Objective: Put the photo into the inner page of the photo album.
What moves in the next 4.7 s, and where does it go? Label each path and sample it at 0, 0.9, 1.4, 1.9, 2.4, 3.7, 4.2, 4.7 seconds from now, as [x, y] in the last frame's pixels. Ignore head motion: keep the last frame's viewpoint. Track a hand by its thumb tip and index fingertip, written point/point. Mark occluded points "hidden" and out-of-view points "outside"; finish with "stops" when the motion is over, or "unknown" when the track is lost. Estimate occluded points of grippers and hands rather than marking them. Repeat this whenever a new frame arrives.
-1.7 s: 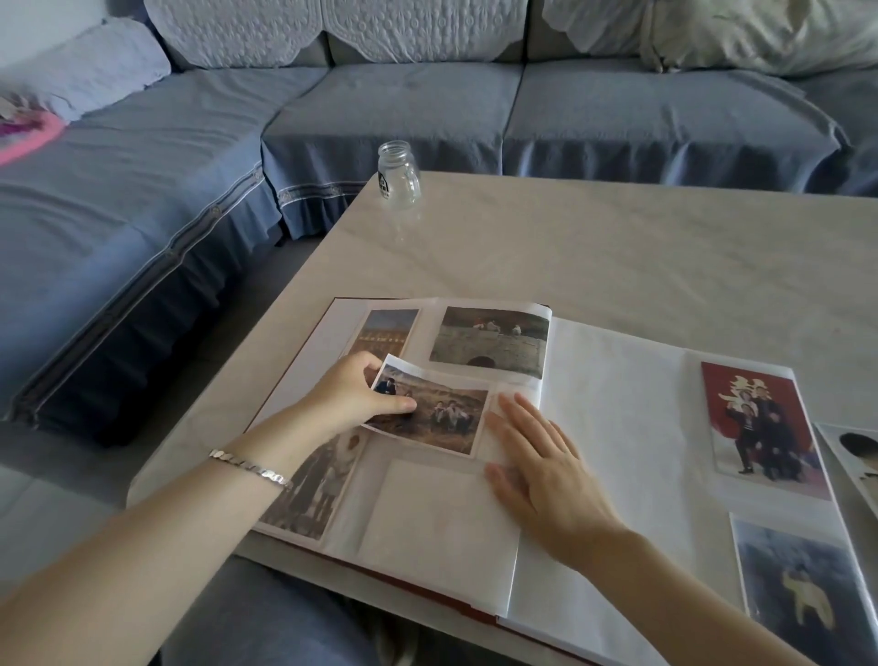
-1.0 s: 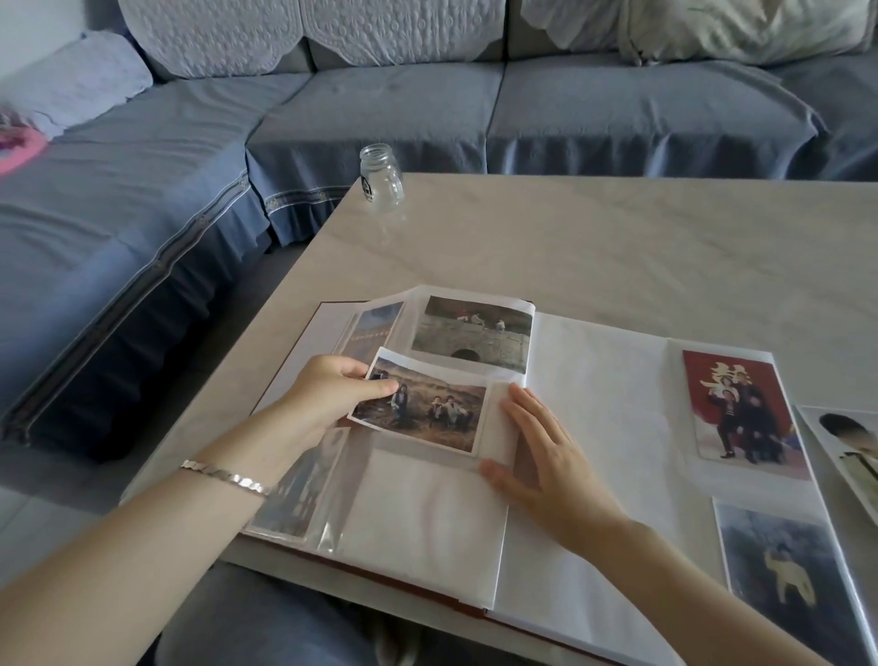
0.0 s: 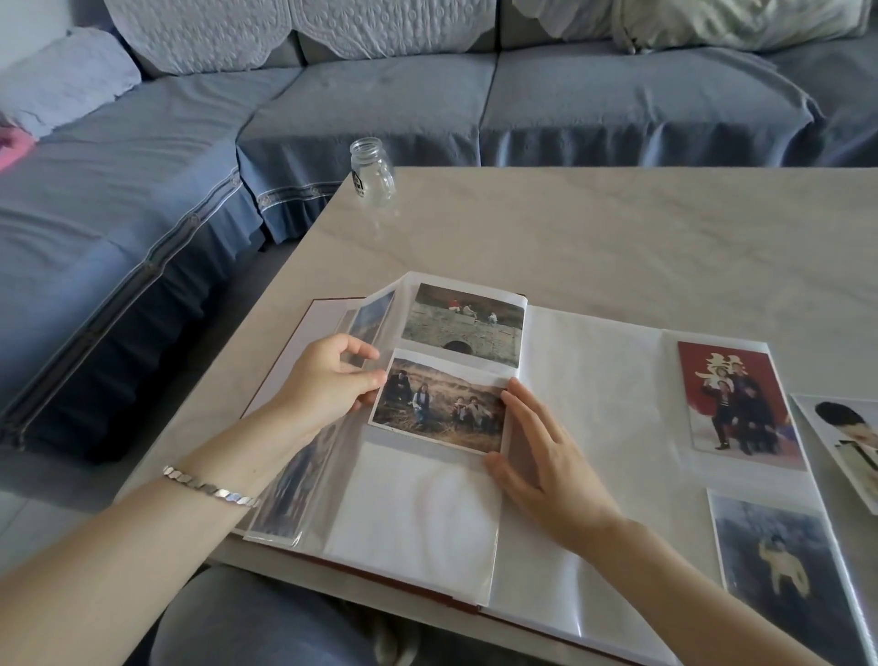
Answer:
photo of a dark car: hidden hidden hidden hidden outside outside [739, 441] [354, 375]
left hand: [381, 371]/[378, 357] [391, 370]/[368, 322] [384, 363]/[375, 335] [479, 434]/[479, 364] [592, 403]/[588, 393] [701, 435]/[739, 451] [692, 425]/[689, 427] [328, 388]/[327, 376]
right hand: [485, 452]/[494, 385] [487, 452]/[511, 376] [484, 450]/[504, 382] [500, 439]/[501, 394] [766, 501]/[758, 461] outside [785, 464]/[747, 455] [484, 451]/[479, 390]

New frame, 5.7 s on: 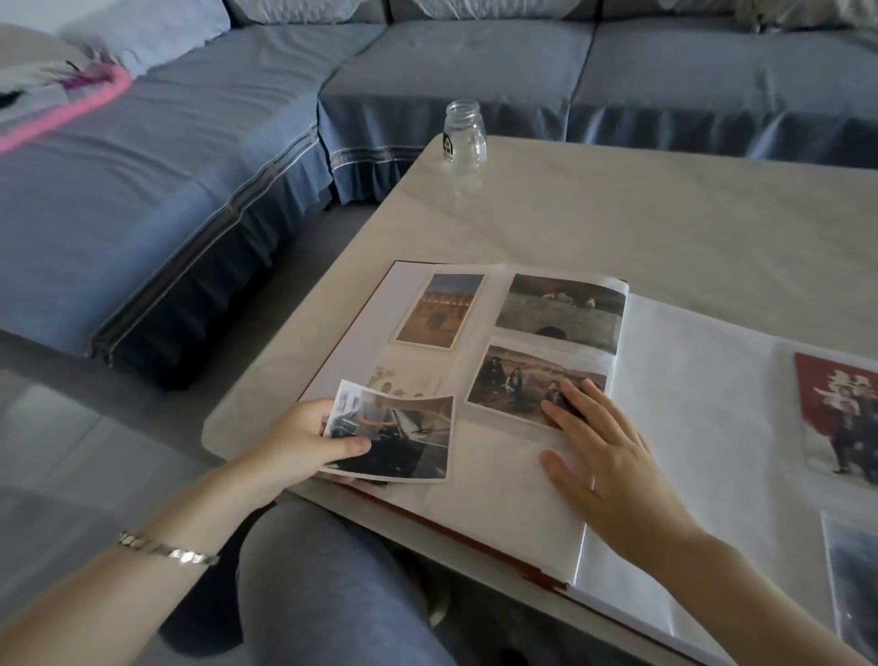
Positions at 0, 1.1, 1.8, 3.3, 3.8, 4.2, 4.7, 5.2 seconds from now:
photo of a dark car: [390, 434] [455, 469] [470, 468] [516, 484] [507, 484] [549, 487] stops
left hand: [371, 442]/[378, 422] [456, 443]/[429, 414] [453, 430]/[433, 374] [467, 429]/[454, 382] [443, 427]/[441, 394] [567, 475]/[572, 412] [581, 396]/[600, 373] [861, 447]/[846, 421]
right hand: [551, 451]/[538, 384] [560, 458]/[537, 388] [561, 448]/[537, 387] [588, 410]/[567, 387] [567, 440]/[565, 387] [564, 449]/[566, 391] [751, 461]/[733, 426] outside

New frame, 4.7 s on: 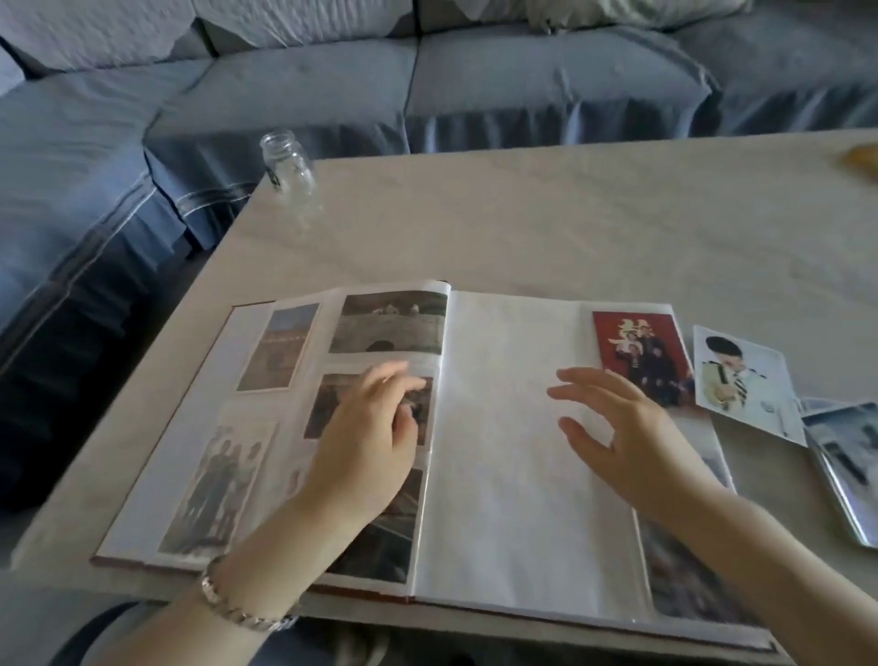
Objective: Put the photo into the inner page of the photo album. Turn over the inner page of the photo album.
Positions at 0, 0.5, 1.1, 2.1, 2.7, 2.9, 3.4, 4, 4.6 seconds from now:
portrait photo of a man in a white blazer: [746, 384] [762, 376] [860, 369] outside [870, 417] [827, 427] [801, 435] outside [837, 425]
photo album with clear sleeve pages: [431, 442] [431, 442] [431, 442] [451, 423] [458, 425] [457, 428] [435, 429] [443, 431] [448, 425]
left hand: [406, 402]/[422, 375] [642, 381]/[633, 361] [773, 379]/[742, 345] [595, 395]/[616, 387] [642, 360]/[615, 367] [632, 365]/[647, 397] [524, 408]/[501, 346] [730, 455]/[672, 371] [563, 411]/[575, 409]
right hand: [558, 420]/[540, 392] [720, 428]/[710, 385] [871, 398]/outside outside [861, 429]/[860, 397] [814, 436]/[809, 430] [783, 455]/[784, 452] [860, 465]/[874, 457] [820, 451]/[816, 434]

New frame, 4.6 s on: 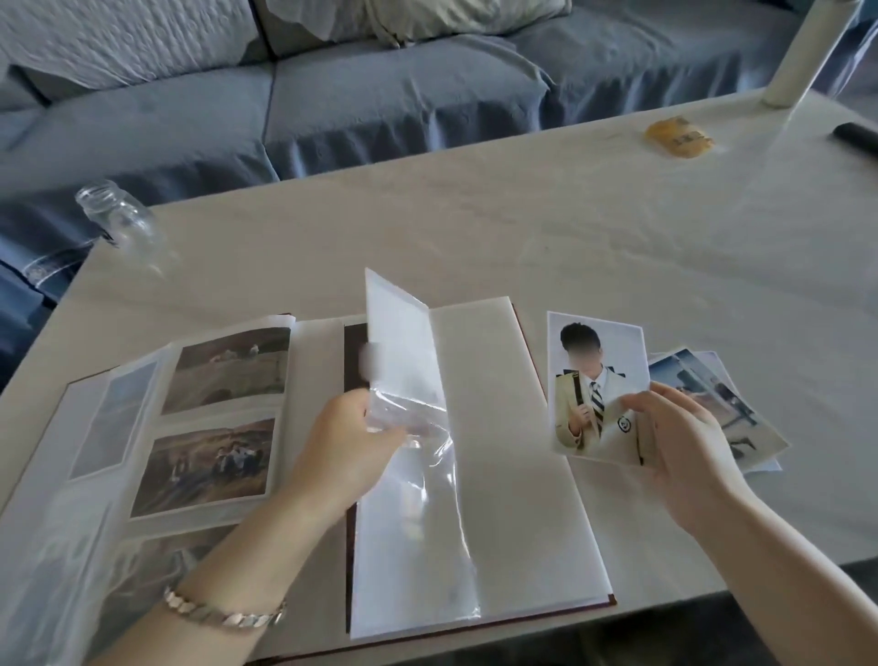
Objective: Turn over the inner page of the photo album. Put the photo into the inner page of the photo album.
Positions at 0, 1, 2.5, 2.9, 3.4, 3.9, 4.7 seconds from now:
portrait photo of a man in a white blazer: [599, 389] [484, 342] [455, 337] [500, 339] [456, 362] [410, 352] [407, 361]
left hand: [394, 426]/[403, 423] [400, 385]/[370, 335] [437, 391]/[388, 341] [417, 368]/[412, 370] [410, 361]/[408, 370] [409, 349]/[404, 360] [355, 396]/[316, 393]
right hand: [613, 410]/[605, 396] [502, 349]/[508, 342] [473, 341]/[477, 339] [515, 345]/[520, 341] [470, 361]/[472, 357] [458, 356]/[449, 367] [444, 369]/[434, 371]

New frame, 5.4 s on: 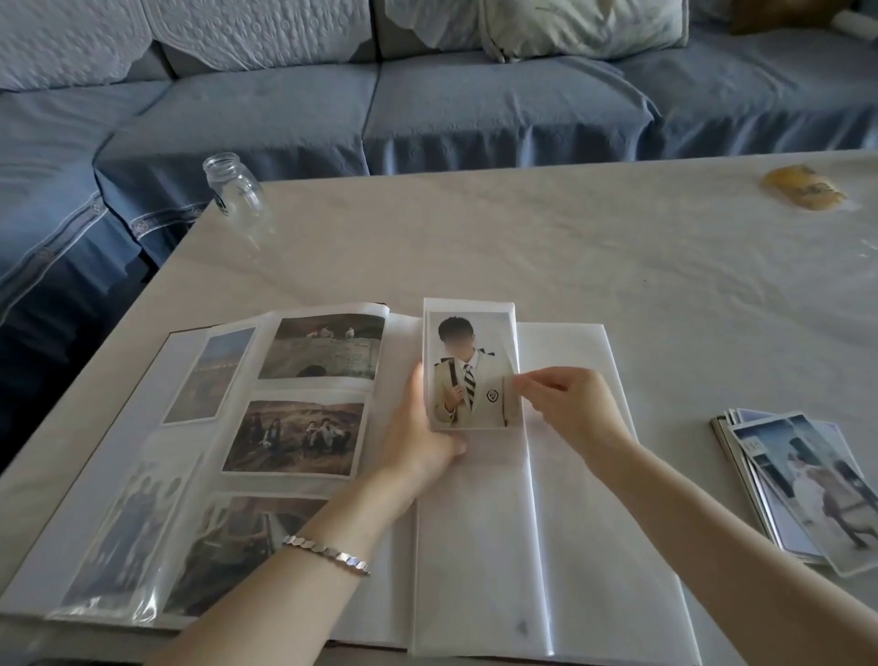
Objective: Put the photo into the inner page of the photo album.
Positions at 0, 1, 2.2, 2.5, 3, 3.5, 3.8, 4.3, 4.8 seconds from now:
photo of a couple on a street: [818, 492] [818, 492] [616, 434] [578, 488] [630, 477] [616, 484] [599, 500] [602, 507] [542, 550]
left hand: [465, 441]/[453, 365] [466, 437]/[446, 363] [599, 426]/[618, 420] [550, 431]/[574, 414] [562, 527]/[492, 422] [527, 526]/[508, 549] [526, 523]/[511, 545] [528, 522]/[516, 541] [529, 518]/[520, 537]
right hand: [513, 377]/[508, 389] [524, 377]/[528, 375] [602, 465]/[589, 444] [589, 463]/[584, 450] [664, 468]/[659, 471] [651, 480]/[648, 481] [624, 498]/[626, 497] [620, 513]/[625, 513] [541, 535]/[545, 555]

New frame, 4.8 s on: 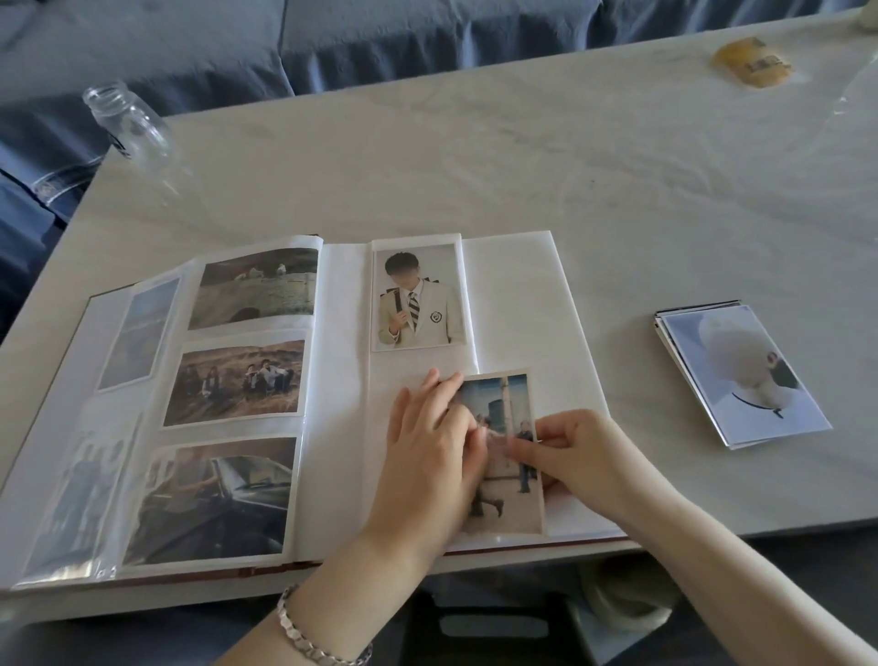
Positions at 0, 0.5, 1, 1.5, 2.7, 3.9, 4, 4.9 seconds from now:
photo of a couple on a street: [494, 453] [471, 455] [473, 454] [473, 457] [427, 462] [429, 473] stops
pale blue portrait photo: [745, 373] [745, 373] [745, 373] [745, 373] [745, 373] [745, 373] [745, 373] [720, 360]
left hand: [479, 426]/[473, 445] [388, 413]/[382, 385] [403, 397]/[407, 388] [399, 393]/[387, 385] [368, 398]/[369, 359] [394, 417]/[368, 368] [392, 416]/[364, 366] [495, 370]/[503, 328]
right hand: [491, 439]/[496, 457] [508, 430]/[490, 455] [507, 429]/[490, 441] [510, 434]/[494, 438] [459, 419]/[461, 437] [453, 436]/[468, 396] [440, 453]/[439, 425] [670, 374]/[689, 358]

